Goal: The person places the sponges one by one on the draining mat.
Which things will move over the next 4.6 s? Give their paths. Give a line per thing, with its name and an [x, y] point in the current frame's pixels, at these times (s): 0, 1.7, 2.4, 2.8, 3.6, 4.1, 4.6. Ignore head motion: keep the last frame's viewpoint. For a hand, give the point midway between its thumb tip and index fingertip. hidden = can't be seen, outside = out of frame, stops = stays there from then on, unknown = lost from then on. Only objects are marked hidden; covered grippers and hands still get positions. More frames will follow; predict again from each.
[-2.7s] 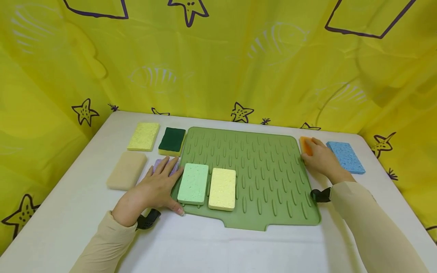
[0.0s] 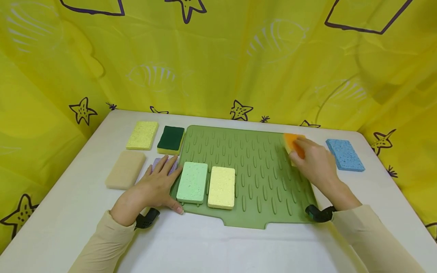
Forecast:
orange sponge: [295, 147] [276, 167] [266, 178] [261, 183] [253, 187] stops
right hand: [299, 146] [276, 162] [265, 172] [259, 177] [247, 180] [244, 183] [255, 171]

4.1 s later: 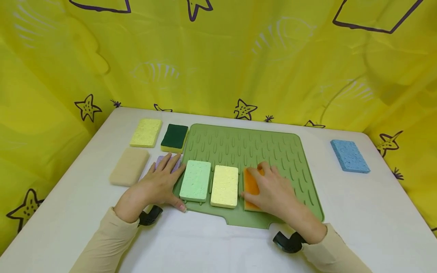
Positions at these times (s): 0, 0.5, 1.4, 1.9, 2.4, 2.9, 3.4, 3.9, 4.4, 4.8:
right hand: [247, 182] [259, 170] [290, 159] [305, 158] [316, 157] [323, 154] [330, 152] [335, 149] [338, 147] [340, 145]

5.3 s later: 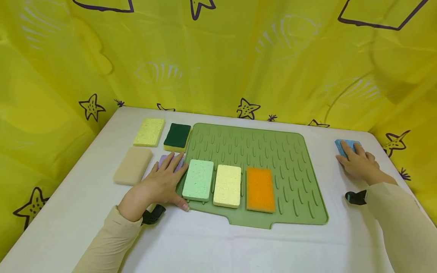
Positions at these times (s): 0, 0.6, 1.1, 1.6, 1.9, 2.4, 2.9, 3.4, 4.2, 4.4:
blue sponge: [353, 154] [353, 154] [352, 153] [351, 153] [351, 152] [345, 152] [339, 155] [335, 155] [326, 159] [323, 162]
right hand: [346, 146] [347, 146] [347, 146] [347, 146] [347, 144] [342, 144] [336, 148] [334, 150] [323, 152] [322, 154]

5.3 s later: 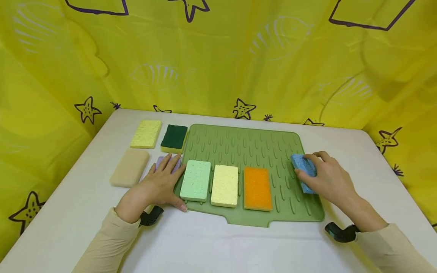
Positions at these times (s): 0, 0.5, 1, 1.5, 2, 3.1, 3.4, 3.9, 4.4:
blue sponge: [307, 173] [299, 179] [294, 185] [293, 190] stops
right hand: [305, 163] [298, 168] [291, 176] [288, 180] [300, 170] [305, 159] stops

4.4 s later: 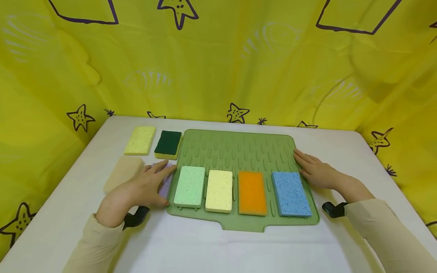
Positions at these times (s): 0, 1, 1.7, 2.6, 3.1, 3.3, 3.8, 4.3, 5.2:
purple sponge: [163, 180] [167, 167] [186, 158] [209, 153] [225, 153] [231, 153] [245, 152] [256, 152] [265, 151]
left hand: [175, 183] [177, 169] [195, 159] [220, 157] [235, 161] [240, 160] [257, 157] [267, 157] [272, 154]

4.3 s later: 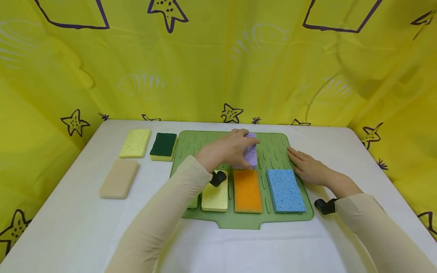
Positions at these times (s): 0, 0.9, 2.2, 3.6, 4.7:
purple sponge: [249, 151] [258, 150] [278, 150] [274, 150] [274, 150]
left hand: [260, 156] [266, 153] [283, 154] [276, 146] [232, 140]

